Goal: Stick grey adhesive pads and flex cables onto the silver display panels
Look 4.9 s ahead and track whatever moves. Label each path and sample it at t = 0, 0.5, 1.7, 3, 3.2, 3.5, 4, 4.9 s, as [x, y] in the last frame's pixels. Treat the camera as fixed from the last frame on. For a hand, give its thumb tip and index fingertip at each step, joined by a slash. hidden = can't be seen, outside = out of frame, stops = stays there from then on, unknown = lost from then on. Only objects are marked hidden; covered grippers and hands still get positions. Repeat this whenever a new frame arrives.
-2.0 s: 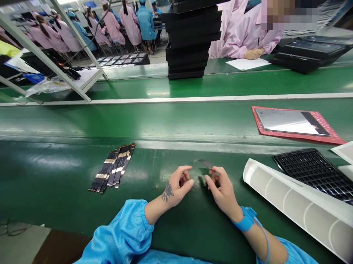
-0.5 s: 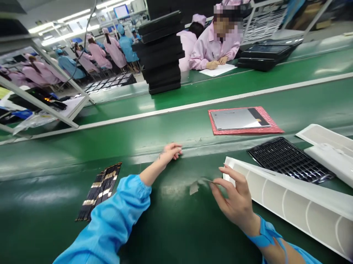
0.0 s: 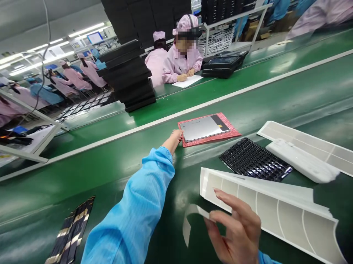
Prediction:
silver display panel on red bubble wrap: [205, 128] hidden [151, 240] [151, 216] stops
grey adhesive pad: [192, 214] [189, 207] [184, 195] [163, 255] [167, 258] [169, 257] stops
right hand: [212, 215]/[207, 218] [208, 206]/[205, 208] [188, 205]/[196, 204] [174, 248]/[182, 256] [181, 249]/[184, 258] [183, 255]/[186, 259] [184, 255]/[187, 261] [185, 255]/[187, 262]

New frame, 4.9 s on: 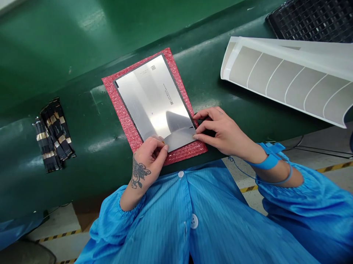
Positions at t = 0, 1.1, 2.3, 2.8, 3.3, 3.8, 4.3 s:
left hand: [165, 146]/[164, 154] [165, 146]/[165, 153] [165, 146]/[165, 153] [166, 146]/[166, 153] [166, 146]/[166, 153] [166, 147]/[163, 151] [165, 154]/[170, 150]

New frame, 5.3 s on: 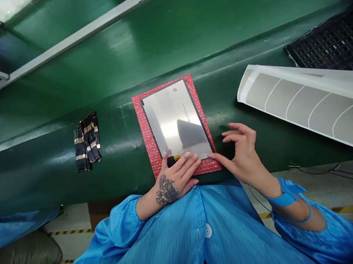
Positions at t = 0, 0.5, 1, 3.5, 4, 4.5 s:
grey adhesive pad: [197, 153] [200, 150] [189, 156] stops
left hand: [198, 177]/[200, 160] [191, 178]/[189, 159] [191, 177]/[187, 152] [83, 166]/[85, 163] [80, 165]/[79, 167] [107, 171]/[113, 173]
right hand: [212, 150]/[221, 142] [182, 180]/[179, 157] [221, 152]/[233, 128] unknown

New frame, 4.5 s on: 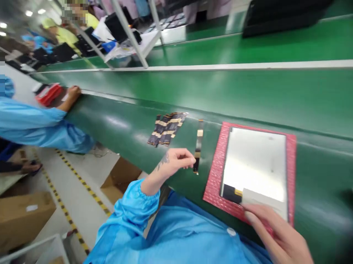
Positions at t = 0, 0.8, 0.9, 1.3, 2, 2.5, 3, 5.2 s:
silver display panel on red bubble wrap: [255, 172] [255, 172] [255, 172] [255, 172] [255, 172] [255, 172] [255, 172] [266, 164]
black flex cable: [199, 146] [277, 173] [274, 171] [264, 164] [263, 162] [263, 163] [265, 163] [274, 68]
left hand: [195, 160]/[192, 163] [240, 195]/[243, 190] [236, 199]/[242, 191] [236, 198]/[240, 193] [235, 198]/[241, 199] [235, 198]/[242, 199] [234, 199]/[241, 199] [256, 163]/[244, 158]
right hand: [246, 214]/[239, 211] [260, 186]/[262, 194] [256, 185]/[258, 193] [246, 184]/[246, 191] [246, 184]/[248, 193] [246, 183]/[246, 191] [247, 184]/[247, 194] unknown

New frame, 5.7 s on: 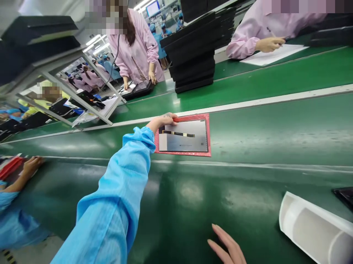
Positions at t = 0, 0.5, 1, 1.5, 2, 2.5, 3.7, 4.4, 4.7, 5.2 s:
silver display panel on red bubble wrap: [183, 136] [169, 143] stops
curled sheet of grey adhesive pads: [319, 232] [319, 232] [319, 232] outside outside outside outside outside outside outside
left hand: [177, 125]/[179, 124] [162, 128]/[164, 122] outside [325, 245]/[321, 211] [334, 228]/[325, 197] outside/[350, 239] [333, 232]/outside [329, 230]/[352, 243] [331, 233]/[352, 245] [332, 235]/outside

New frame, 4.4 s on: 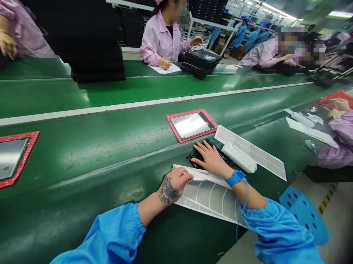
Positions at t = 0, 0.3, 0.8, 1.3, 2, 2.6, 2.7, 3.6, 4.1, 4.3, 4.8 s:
curled sheet of grey adhesive pads: [210, 197] [213, 200] [213, 198] [213, 198] [211, 198] [208, 199] [210, 199] [208, 197] [209, 198] [211, 198] [216, 206]
flat sheet of grey adhesive pads: [252, 151] [252, 151] [257, 153] [259, 154] [266, 164] stops
right hand: [191, 158]/[191, 146] [202, 155]/[202, 146] [216, 133]/[217, 133] [220, 134]/[222, 131] [215, 137]/[215, 131] [197, 182]/[194, 179] [193, 181]/[190, 179] [190, 176]/[189, 172] [190, 175]/[185, 178] [191, 176]/[185, 179] [195, 194]/[183, 197]

